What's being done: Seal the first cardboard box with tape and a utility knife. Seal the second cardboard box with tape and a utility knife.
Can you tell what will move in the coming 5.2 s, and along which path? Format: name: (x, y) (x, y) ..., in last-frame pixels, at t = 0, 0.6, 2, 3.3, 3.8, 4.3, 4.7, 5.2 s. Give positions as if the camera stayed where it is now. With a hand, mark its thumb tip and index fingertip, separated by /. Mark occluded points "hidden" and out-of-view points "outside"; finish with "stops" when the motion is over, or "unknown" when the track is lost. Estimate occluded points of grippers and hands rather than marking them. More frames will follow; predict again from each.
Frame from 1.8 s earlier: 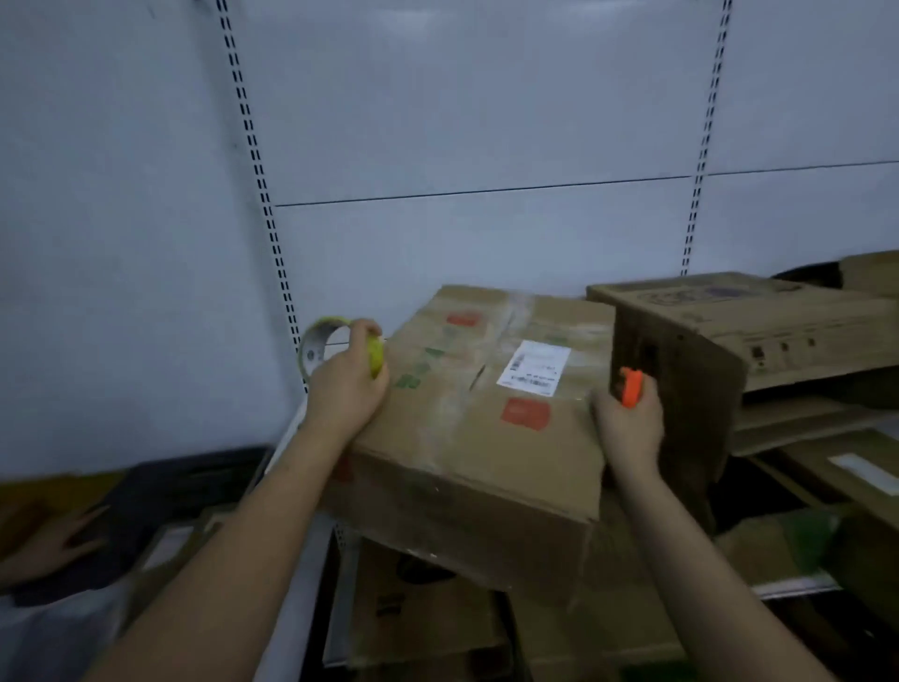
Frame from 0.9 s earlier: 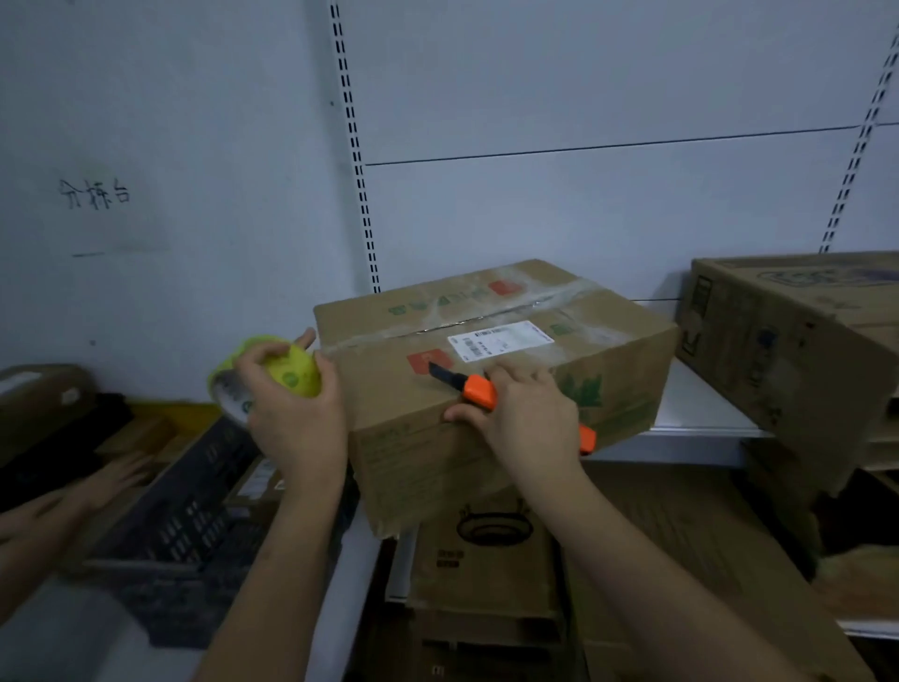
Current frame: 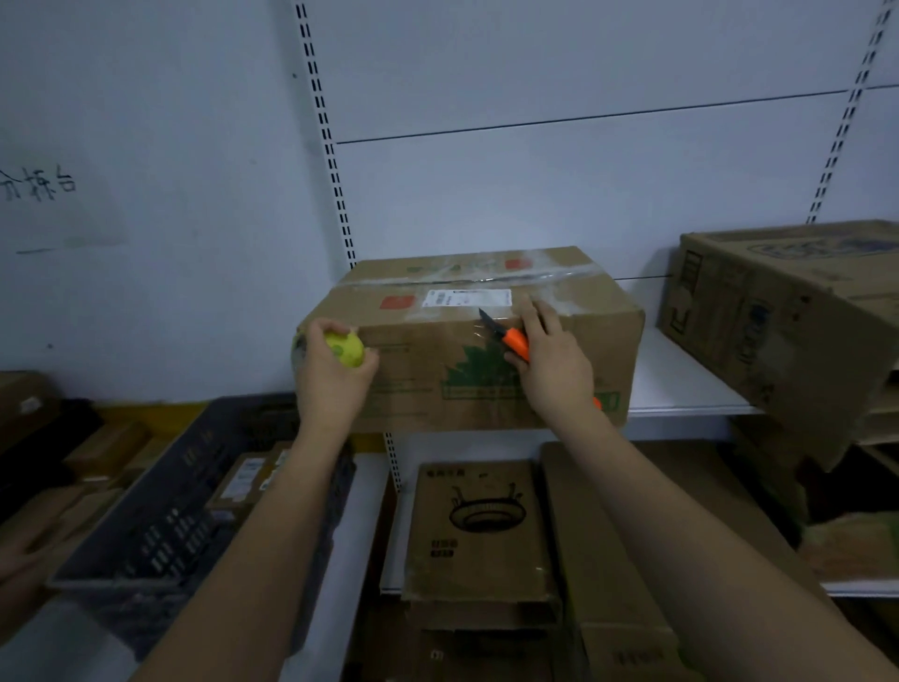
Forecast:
taped cardboard box with green and red print and white label: (472, 342) (814, 314) stops
cardboard box with blue cartoon print: (794, 323) (794, 323) outside outside outside outside outside (873, 322)
yellow-green roll of clear tape: (332, 352) (678, 418) outside outside outside outside outside outside
orange and black utility knife: (531, 354) (762, 431) outside outside outside outside outside outside
left hand: (375, 349)/(348, 333) (714, 440)/(708, 386) outside outside (885, 249)/(813, 187) (848, 243)/(818, 334) outside/(881, 292) (811, 361)/(763, 308)
right hand: (505, 350)/(522, 297) (699, 405)/(701, 382) outside outside outside outside outside outside

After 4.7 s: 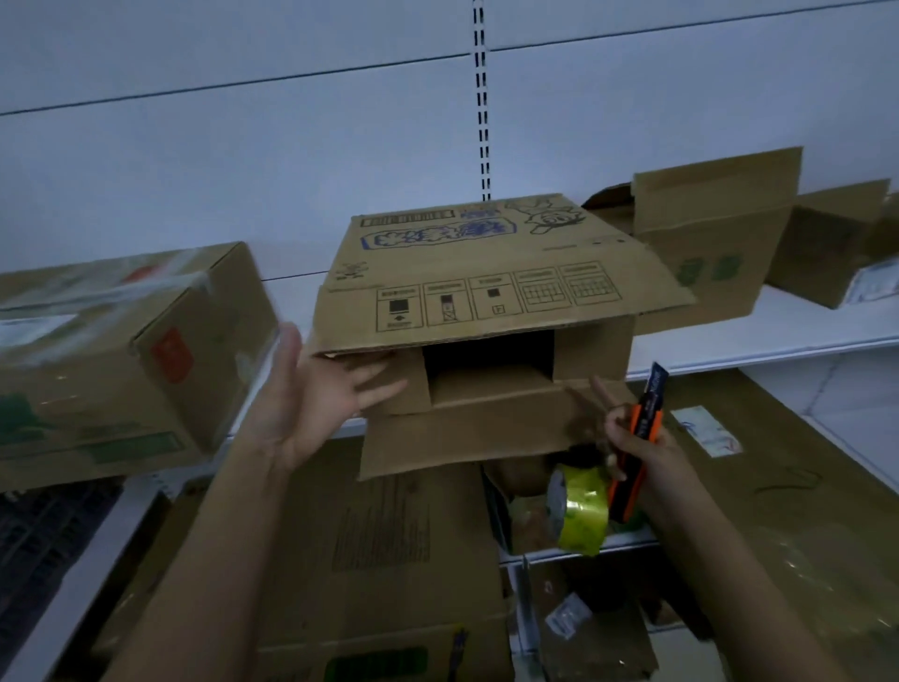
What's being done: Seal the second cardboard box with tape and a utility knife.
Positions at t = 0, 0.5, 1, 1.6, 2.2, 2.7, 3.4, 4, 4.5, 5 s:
cardboard box with blue cartoon print: (485, 323) (479, 316) (481, 300) (476, 301) (457, 310) (457, 310) (456, 299) (454, 300) (459, 300) (469, 300)
yellow-green roll of clear tape: (579, 509) (616, 585) (545, 462) (548, 444) (557, 442) (561, 388) (572, 374) (572, 378) (585, 365) (471, 375)
orange and black utility knife: (639, 443) (647, 475) (599, 407) (625, 360) (628, 316) (698, 369) (664, 342) (673, 336) (651, 329) (659, 326)
left hand: (329, 311)/(373, 303) (366, 374)/(290, 324) (467, 346)/(458, 288) (454, 335)/(436, 276) (576, 427)/(579, 457) (578, 441)/(579, 425) (594, 403)/(567, 409) (604, 406)/(564, 410) (622, 394)/(574, 399) (500, 397)/(461, 397)
right hand: (612, 433)/(609, 426) (611, 475)/(607, 470) (561, 394)/(564, 400) (571, 352)/(575, 357) (569, 322)/(576, 329) (671, 335)/(677, 340) (636, 320)/(638, 321) (644, 310)/(652, 314) (617, 318)/(631, 325) (633, 311)/(649, 328)

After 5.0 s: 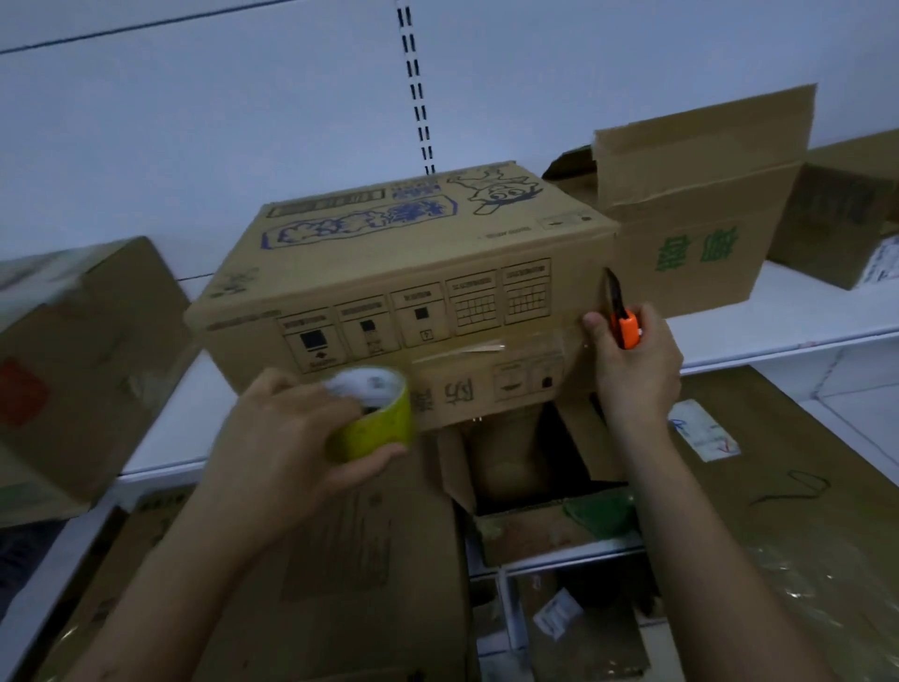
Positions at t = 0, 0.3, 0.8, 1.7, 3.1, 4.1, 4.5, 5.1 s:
cardboard box with blue cartoon print: (407, 295) (428, 299) (433, 295) (439, 300) (424, 302) (508, 301) (466, 302) (482, 294)
yellow-green roll of clear tape: (365, 413) (225, 424) (227, 429) (217, 430) (180, 380) (309, 388) (304, 372) (272, 364)
orange and black utility knife: (625, 326) (617, 327) (580, 330) (410, 383) (410, 384) (427, 439) (329, 458) (345, 408)
left hand: (397, 445)/(358, 439) (262, 458)/(226, 449) (241, 473)/(226, 447) (243, 478)/(231, 455) (191, 379)/(183, 357) (328, 405)/(315, 350) (321, 378)/(328, 351) (287, 372)/(298, 359)
right hand: (592, 309)/(614, 328) (580, 309)/(598, 333) (557, 324)/(560, 337) (365, 387)/(386, 369) (360, 372)/(385, 377) (367, 431)/(383, 434) (269, 471)/(287, 410) (291, 447)/(310, 405)

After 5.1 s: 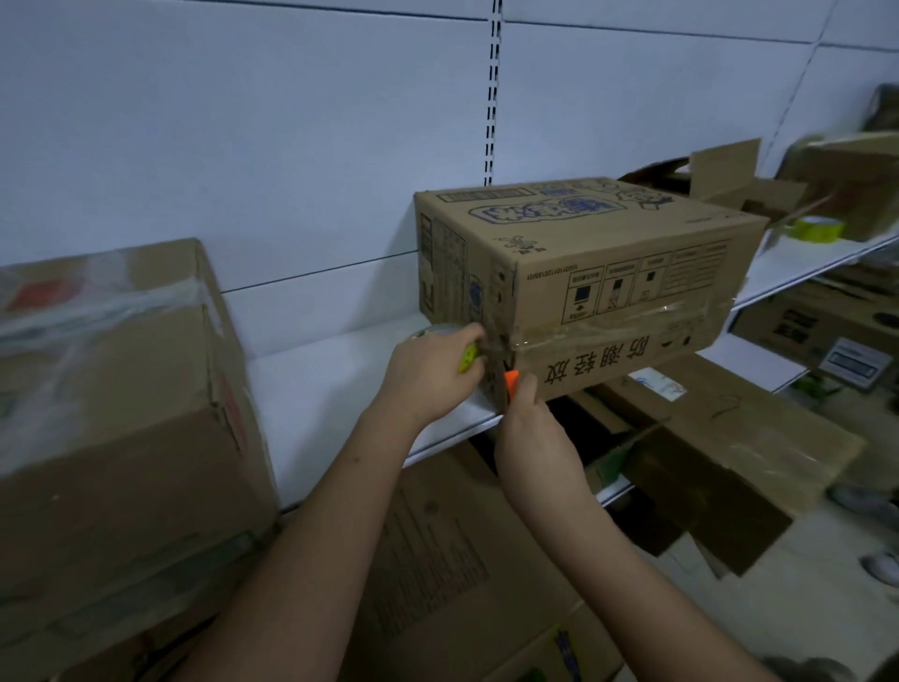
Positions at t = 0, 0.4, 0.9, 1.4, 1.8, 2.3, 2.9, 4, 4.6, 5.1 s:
cardboard box with blue cartoon print: (579, 284) (579, 284) (579, 284) (579, 284) (579, 284) (579, 284) (579, 284) (579, 284) (579, 284) (605, 268)
yellow-green roll of clear tape: (452, 352) (407, 343) (385, 425) (482, 436) (597, 383) (691, 337) (714, 347) (508, 336) (502, 324) (507, 323)
orange and black utility knife: (511, 385) (486, 403) (425, 385) (434, 394) stops
left hand: (483, 354)/(480, 342) (431, 334)/(430, 339) (377, 377)/(388, 382) (497, 407)/(491, 368) (620, 392)/(603, 345) (705, 351)/(693, 306) (744, 367)/(711, 328) (542, 351)/(498, 362) (549, 337)/(499, 331) (549, 349)/(510, 337)
right hand: (517, 418)/(522, 377) (485, 415)/(490, 403) (432, 354)/(425, 341) (504, 387)/(505, 389) (616, 352)/(619, 349) (682, 316)/(678, 311) (752, 288)/(750, 284) (735, 272)/(734, 268) (740, 256)/(741, 251) (538, 340)/(598, 312)

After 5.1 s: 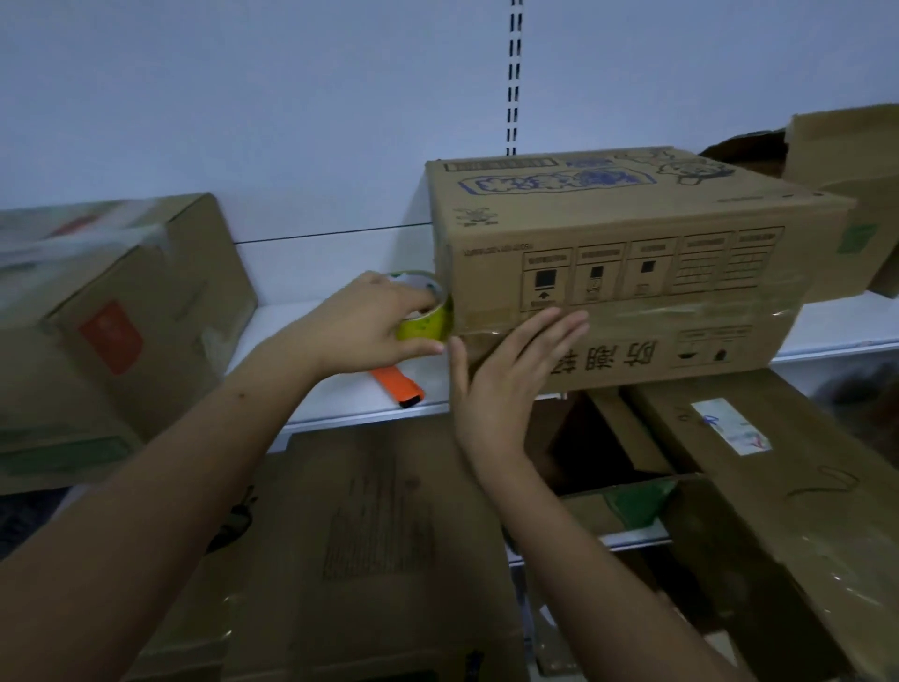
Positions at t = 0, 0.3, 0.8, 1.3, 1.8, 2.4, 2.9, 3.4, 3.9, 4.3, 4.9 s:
cardboard box with blue cartoon print: (625, 267) (609, 272) (609, 272) (572, 269) (505, 265) stops
yellow-green roll of clear tape: (416, 308) (408, 316) (412, 318) (421, 320) (392, 316) (281, 378) (277, 396) (321, 398) (355, 405) (377, 401) (406, 409)
orange and black utility knife: (395, 382) (384, 373) (495, 475) (508, 166) (457, 331) (372, 345) (364, 323) stops
left hand: (449, 345)/(432, 325) (412, 342)/(437, 305) (419, 346)/(446, 293) (433, 344)/(443, 277) (413, 316)/(410, 320) (300, 335)/(303, 347) (273, 353)/(296, 360) (327, 362)/(349, 358) (362, 376)/(380, 341) (383, 368)/(389, 320) (417, 355)/(422, 318)
right hand: (458, 334)/(552, 315) (395, 382)/(403, 366) (456, 494)/(467, 510) (434, 233)/(506, 190) (415, 371)/(447, 360) (366, 365)/(395, 347) (420, 332)/(399, 343) (422, 305)/(423, 312) (385, 340)/(383, 349) (447, 184)/(450, 197) (475, 198)/(480, 209)

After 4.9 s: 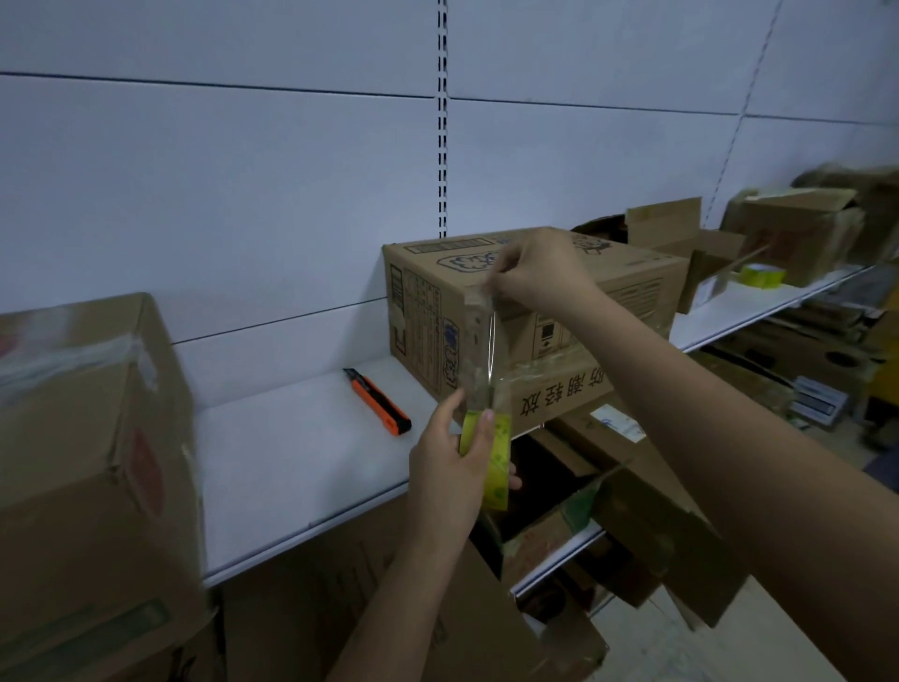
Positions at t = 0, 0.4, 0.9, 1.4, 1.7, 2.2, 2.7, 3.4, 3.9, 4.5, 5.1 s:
yellow-green roll of clear tape: (486, 458) (484, 455) (464, 441) (464, 441) (474, 442) (494, 474) (499, 542) (520, 522) (524, 494) (533, 516) (533, 516)
left hand: (490, 409)/(471, 379) (493, 410)/(473, 382) (437, 326)/(430, 297) (467, 309)/(470, 286) (474, 396)/(468, 404) (509, 477)/(496, 517) (509, 517)/(498, 570) (527, 509)/(515, 552) (527, 476)/(529, 488) (495, 392)/(501, 406) (525, 317)/(523, 304)
right hand: (487, 278)/(492, 285) (478, 283)/(490, 247) (511, 300)/(502, 272) (501, 306)/(488, 285) (498, 302)/(488, 276) (477, 325)/(471, 287) (489, 323)/(483, 285) (522, 329)/(507, 294) (527, 334)/(511, 293) (549, 331)/(540, 292) (545, 348)/(567, 299)

